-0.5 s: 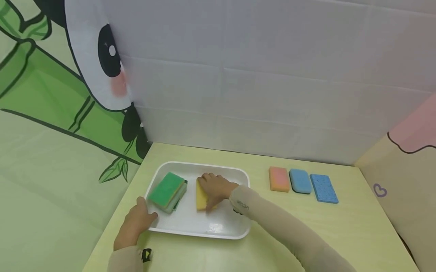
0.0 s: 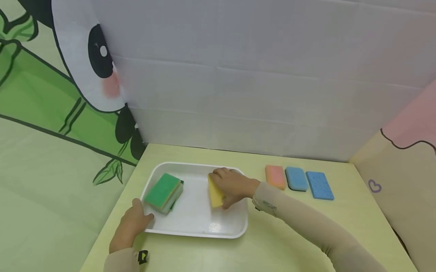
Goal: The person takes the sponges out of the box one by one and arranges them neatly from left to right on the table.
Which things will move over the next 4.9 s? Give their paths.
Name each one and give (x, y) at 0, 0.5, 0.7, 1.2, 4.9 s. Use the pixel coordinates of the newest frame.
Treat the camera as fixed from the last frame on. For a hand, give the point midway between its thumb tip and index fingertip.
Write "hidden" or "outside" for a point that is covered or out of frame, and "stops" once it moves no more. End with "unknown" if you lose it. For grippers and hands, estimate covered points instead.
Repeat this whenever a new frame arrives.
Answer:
yellow sponge: (216, 192) (248, 187) (263, 186) (293, 186) (342, 163)
right hand: (210, 190) (239, 185) (254, 182) (282, 182) (288, 173)

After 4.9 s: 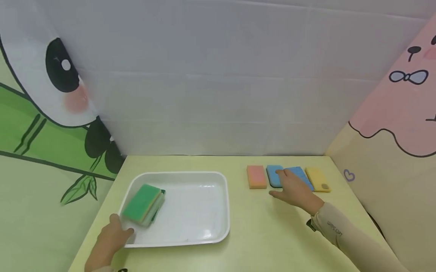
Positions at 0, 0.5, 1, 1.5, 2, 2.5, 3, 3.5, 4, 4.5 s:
bright green and yellow sponge: (142, 202) (142, 202) (142, 202) (145, 199) (143, 200) (149, 199) (164, 197) (203, 192) (240, 192) (258, 196)
left hand: (120, 226) (121, 224) (125, 222) (129, 221) (128, 222) (125, 223) (123, 223) stops
right hand: (266, 182) (210, 184) (167, 192) (144, 200) (140, 201) (145, 198) (159, 196) (199, 192) (234, 192) (252, 196)

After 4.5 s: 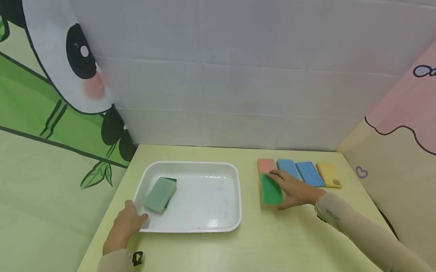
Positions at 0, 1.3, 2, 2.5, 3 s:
right hand: (265, 190) (266, 193) (261, 187) (256, 181) unknown

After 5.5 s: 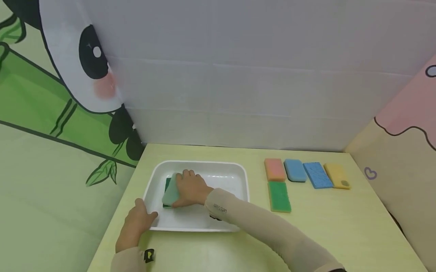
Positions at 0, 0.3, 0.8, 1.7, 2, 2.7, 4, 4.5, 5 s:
pale green sponge: (173, 191) (197, 184) (240, 179) (303, 188) (312, 187) (312, 189) (303, 187) stops
right hand: (171, 191) (189, 185) (225, 181) (284, 188) (295, 188) (296, 192) (281, 183) (268, 181) (223, 179)

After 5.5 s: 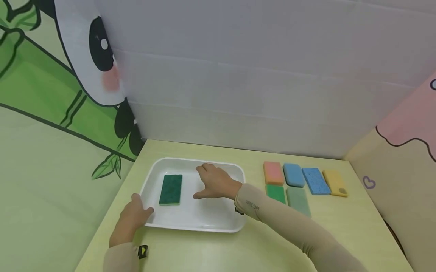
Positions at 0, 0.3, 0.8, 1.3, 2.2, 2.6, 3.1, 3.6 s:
dark green sponge: (171, 190) (171, 190) (171, 190) (170, 189) (176, 186) (188, 184) (212, 188) hidden
right hand: (190, 182) (177, 184) (166, 187) (164, 189) (170, 185) (181, 184) (205, 188) unknown

